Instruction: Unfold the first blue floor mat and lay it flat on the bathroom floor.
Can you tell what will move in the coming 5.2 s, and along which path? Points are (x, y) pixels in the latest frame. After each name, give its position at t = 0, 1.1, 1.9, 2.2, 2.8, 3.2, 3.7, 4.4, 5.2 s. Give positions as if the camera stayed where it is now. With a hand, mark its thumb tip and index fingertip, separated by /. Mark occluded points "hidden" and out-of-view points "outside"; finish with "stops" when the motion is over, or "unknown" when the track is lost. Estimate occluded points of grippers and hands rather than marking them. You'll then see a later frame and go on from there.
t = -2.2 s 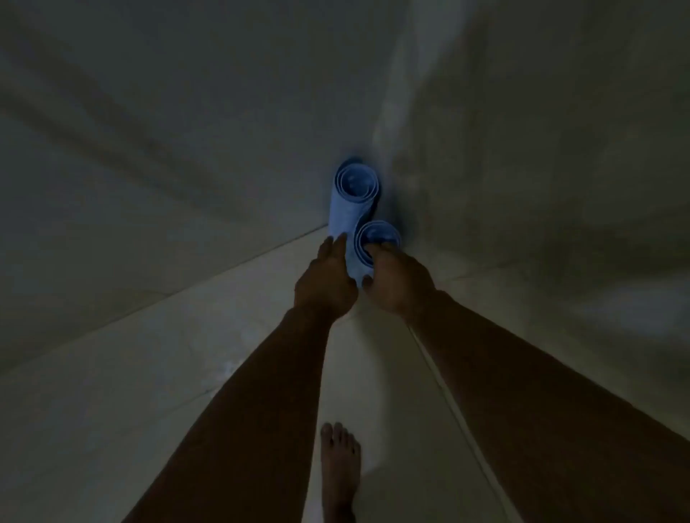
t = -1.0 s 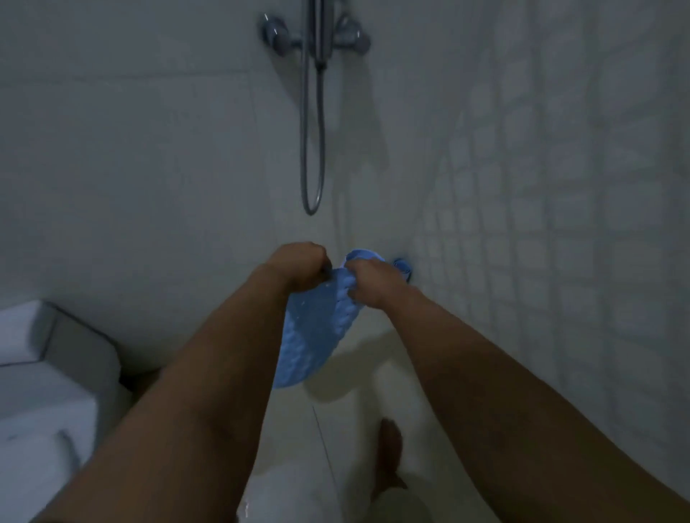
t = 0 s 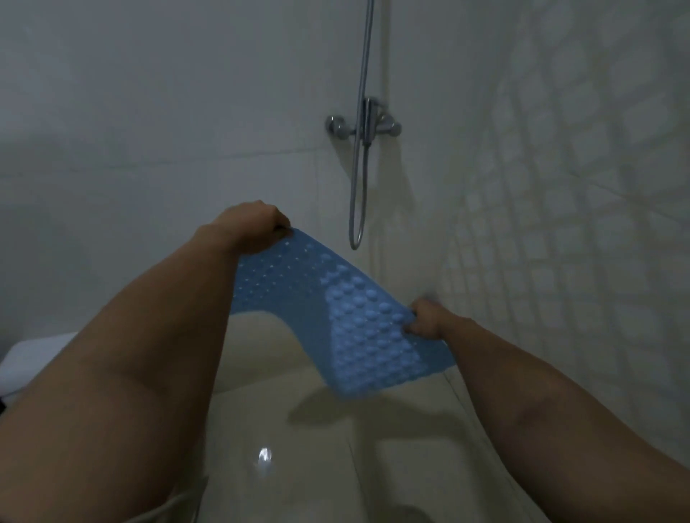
blue bumpy rubber bath mat: (323, 311) (359, 469) (337, 435) stops
left hand: (288, 231)/(287, 234) (299, 407)/(295, 411) (319, 434)/(309, 426) (317, 445)/(304, 433) (311, 428)/(296, 414) (312, 426)/(296, 411) (311, 426)/(297, 411) (301, 420)/(290, 408) (294, 418)/(281, 409)
right hand: (404, 332)/(411, 331) (380, 387)/(397, 394) (345, 428)/(352, 421) (332, 436)/(339, 419) (317, 424)/(331, 402) (318, 420)/(331, 399) (320, 419)/(330, 400) (324, 406)/(331, 397) (301, 404)/(302, 399)

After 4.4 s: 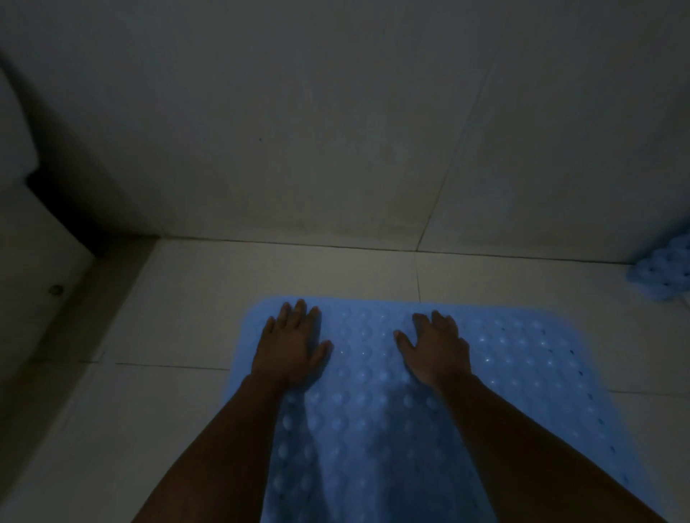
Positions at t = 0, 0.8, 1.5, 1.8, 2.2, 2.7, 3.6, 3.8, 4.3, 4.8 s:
left hand: (331, 341)/(314, 304) (318, 331)/(295, 300) (273, 324)/(267, 306) (269, 322)/(263, 304) (355, 323)/(345, 297) (393, 345)/(365, 307) (350, 320)/(339, 297) (341, 318)/(331, 292) (455, 346)/(431, 308) (456, 346)/(429, 310)
right hand: (398, 330)/(417, 313) (342, 305)/(348, 296) (294, 337)/(319, 307) (298, 322)/(318, 302) (381, 300)/(382, 290) (405, 316)/(402, 309) (366, 340)/(387, 310) (364, 337)/(383, 308) (459, 303)/(455, 301) (478, 308)/(476, 313)

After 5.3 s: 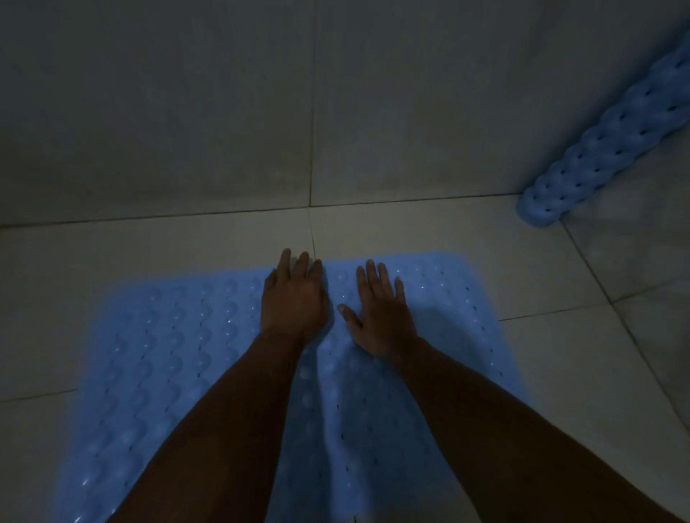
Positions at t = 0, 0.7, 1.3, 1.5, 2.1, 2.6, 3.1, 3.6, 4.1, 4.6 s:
left hand: (322, 290)/(313, 259) (384, 274)/(367, 249) (445, 310)/(416, 273) (433, 272)/(413, 266) (409, 286)/(401, 272) (400, 284)/(392, 268) (398, 296)/(388, 280) (455, 343)/(432, 301) (441, 319)/(427, 299) (336, 322)/(333, 290)
right hand: (343, 309)/(363, 276) (414, 239)/(407, 242) (465, 256)/(454, 261) (444, 273)/(442, 256) (421, 301)/(444, 265) (444, 286)/(450, 270) (429, 326)/(455, 286) (450, 258)/(445, 267) (447, 264)/(444, 271) (361, 339)/(390, 301)

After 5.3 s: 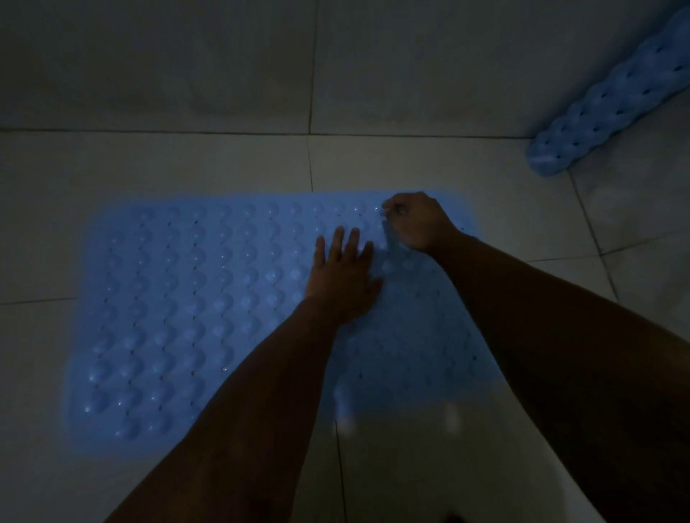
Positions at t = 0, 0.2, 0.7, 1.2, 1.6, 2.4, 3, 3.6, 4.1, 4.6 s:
left hand: (378, 278)/(366, 240) (390, 291)/(367, 243) (353, 257)/(349, 244) (258, 272)/(254, 244) (257, 259)/(248, 229) (324, 294)/(298, 240) (188, 281)/(188, 262) (213, 275)/(208, 250) (256, 292)/(225, 247) (155, 272)/(158, 267)
right hand: (391, 210)/(386, 213) (384, 201)/(378, 201) (367, 209)/(363, 212) (290, 278)/(321, 237) (294, 254)/(320, 237) (325, 213)/(326, 195) (224, 293)/(255, 253) (224, 223)/(245, 235) (253, 217)/(256, 217) (196, 246)/(201, 233)

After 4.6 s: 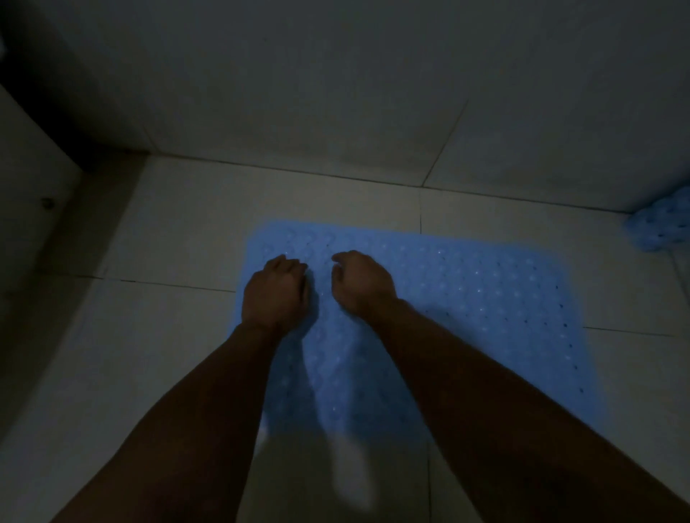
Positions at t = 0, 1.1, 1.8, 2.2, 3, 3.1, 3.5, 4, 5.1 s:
left hand: (302, 282)/(299, 278) (326, 303)/(307, 266) (311, 272)/(300, 259) (308, 320)/(289, 282) (281, 291)/(278, 281) (269, 294)/(272, 282) (252, 307)/(252, 285) (262, 300)/(264, 277) (396, 358)/(372, 310)
right hand: (336, 267)/(336, 256) (319, 239)/(317, 240) (342, 243)/(339, 246) (332, 256)/(330, 258) (320, 284)/(323, 286) (308, 298)/(314, 283) (274, 331)/(303, 294) (293, 290)/(301, 279) (408, 297)/(403, 294)

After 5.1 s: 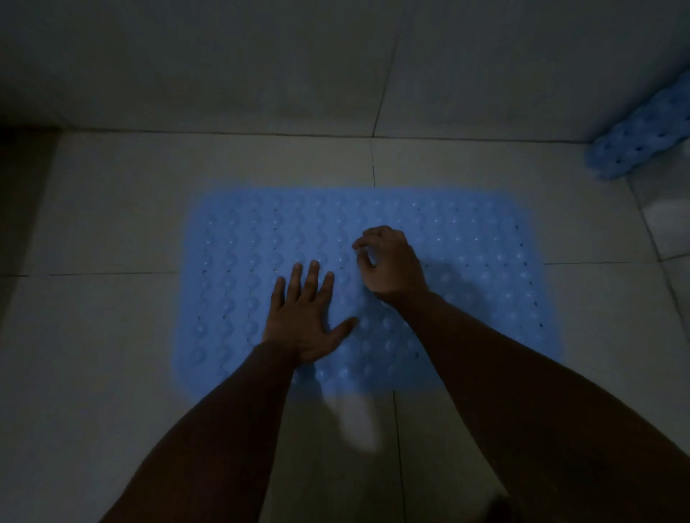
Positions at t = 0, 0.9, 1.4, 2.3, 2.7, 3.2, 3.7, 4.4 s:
left hand: (354, 316)/(328, 271) (321, 280)/(314, 260) (383, 303)/(380, 274) (411, 304)/(398, 273) (381, 282)/(374, 261) (382, 268)/(372, 251) (482, 336)/(467, 291) (474, 296)/(471, 269)
right hand: (362, 253)/(357, 251) (327, 303)/(349, 261) (399, 241)/(397, 229) (420, 246)/(420, 247) (390, 306)/(411, 271) (401, 278)/(409, 259) (484, 245)/(479, 245) (480, 294)/(489, 266)

